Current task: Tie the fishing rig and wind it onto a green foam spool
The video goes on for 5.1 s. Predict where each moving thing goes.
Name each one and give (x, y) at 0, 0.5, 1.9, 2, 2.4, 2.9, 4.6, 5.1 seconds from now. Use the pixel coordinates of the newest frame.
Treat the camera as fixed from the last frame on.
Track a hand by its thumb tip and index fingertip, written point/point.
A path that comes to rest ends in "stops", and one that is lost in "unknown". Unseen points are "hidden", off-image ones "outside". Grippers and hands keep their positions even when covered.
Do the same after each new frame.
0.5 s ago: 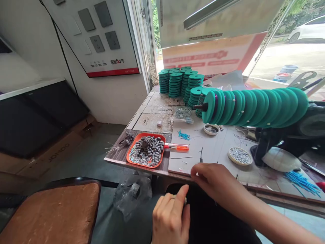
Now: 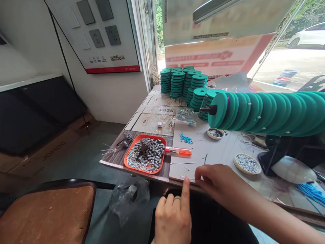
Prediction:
thin fishing line rig: (192, 180) (192, 179) (189, 180) (189, 180) (189, 179) (201, 180) (205, 177) (204, 176)
left hand: (178, 202)/(185, 178) (179, 203)/(186, 178) (183, 206)/(183, 182) (183, 206)/(184, 182) (183, 207)/(184, 180) (179, 205)/(184, 178) unknown
right hand: (201, 179)/(198, 185) (199, 178)/(200, 186) (206, 179)/(204, 183) (207, 181)/(203, 185) (209, 182)/(203, 186) (233, 185)/(232, 189) (255, 199)/(242, 191) (253, 197)/(241, 190)

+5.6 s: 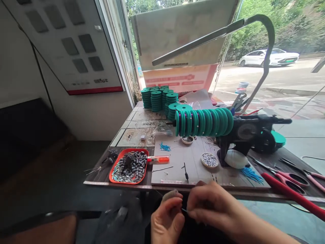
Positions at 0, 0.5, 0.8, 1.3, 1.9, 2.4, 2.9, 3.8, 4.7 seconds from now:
thin fishing line rig: (184, 210) (181, 216) (182, 219) (182, 221) (179, 218) (178, 226) (180, 233) outside outside
left hand: (187, 218)/(182, 207) (179, 218)/(177, 216) (180, 218)/(179, 219) (184, 219)/(181, 228) (180, 221)/(175, 222) (180, 228)/(161, 234) (182, 234)/outside outside outside
right hand: (189, 212)/(191, 218) (179, 224)/(180, 221) (186, 225)/(181, 226) (187, 218)/(185, 229) (181, 215)/(183, 225) (187, 224)/(181, 226) (182, 230)/(188, 239) (190, 242)/outside outside

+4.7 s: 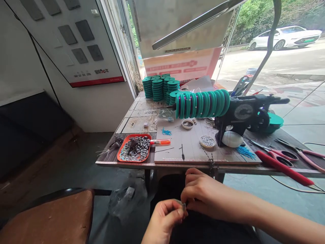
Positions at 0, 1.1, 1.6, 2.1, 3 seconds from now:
thin fishing line rig: (184, 206) hidden hidden (215, 213) (200, 188)
right hand: (188, 205)/(186, 209) (231, 165)/(225, 162) (236, 213)/(227, 212) (228, 225)/(208, 215) (201, 175)/(198, 184)

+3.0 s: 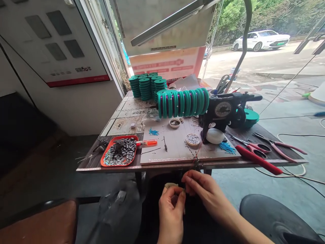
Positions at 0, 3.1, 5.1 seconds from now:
thin fishing line rig: (184, 190) (175, 199) (178, 192)
left hand: (187, 188)/(187, 196) (177, 200)/(174, 204) unknown
right hand: (184, 178)/(184, 186) (178, 195)/(183, 199) (172, 173)/(172, 172)

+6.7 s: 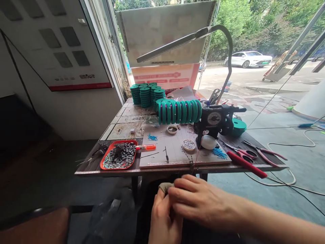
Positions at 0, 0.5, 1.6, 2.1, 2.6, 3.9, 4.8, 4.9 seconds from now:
thin fishing line rig: (170, 192) (170, 195) (177, 184) (185, 202) (194, 200) (172, 181) (179, 185) (181, 199)
thin red thread: hidden hidden hidden (191, 179) (198, 170) hidden hidden (191, 165)
left hand: (185, 200)/(184, 199) (175, 196)/(174, 198) (180, 191)/(180, 197) (187, 197)/(184, 202) (196, 201)/(193, 200) (171, 189)/(176, 190) (183, 195)/(185, 204) (183, 197)/(182, 204)
right hand: (180, 210)/(175, 206) (170, 190)/(171, 195) (177, 177)/(177, 180) (183, 208)/(180, 209) (197, 198)/(195, 208) (172, 178)/(174, 184) (181, 180)/(181, 185) (186, 184)/(185, 188)

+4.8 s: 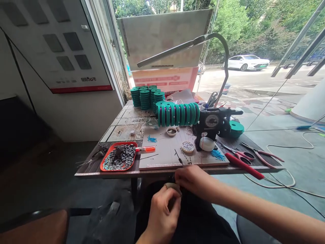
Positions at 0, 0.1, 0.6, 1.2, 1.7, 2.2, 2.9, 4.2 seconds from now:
thin fishing line rig: (178, 186) (180, 200) (185, 205) (173, 193) (178, 204) (183, 205) (177, 201) (183, 205)
thin red thread: hidden (190, 167) (191, 176) (189, 177) (186, 177) (190, 176) (193, 172) (192, 173)
left hand: (181, 196)/(183, 205) (182, 198)/(180, 205) (186, 208)/(183, 209) (173, 208)/(179, 201) (178, 204)/(175, 208) (182, 207)/(179, 206) (177, 208)/(180, 205) (183, 204)/(181, 209)
right hand: (180, 181)/(180, 186) (185, 185)/(184, 190) (201, 227)/(188, 218) (166, 189)/(166, 193) (187, 216)/(178, 208) (196, 229)/(183, 215) (180, 216)/(179, 221) (195, 225)/(187, 218)

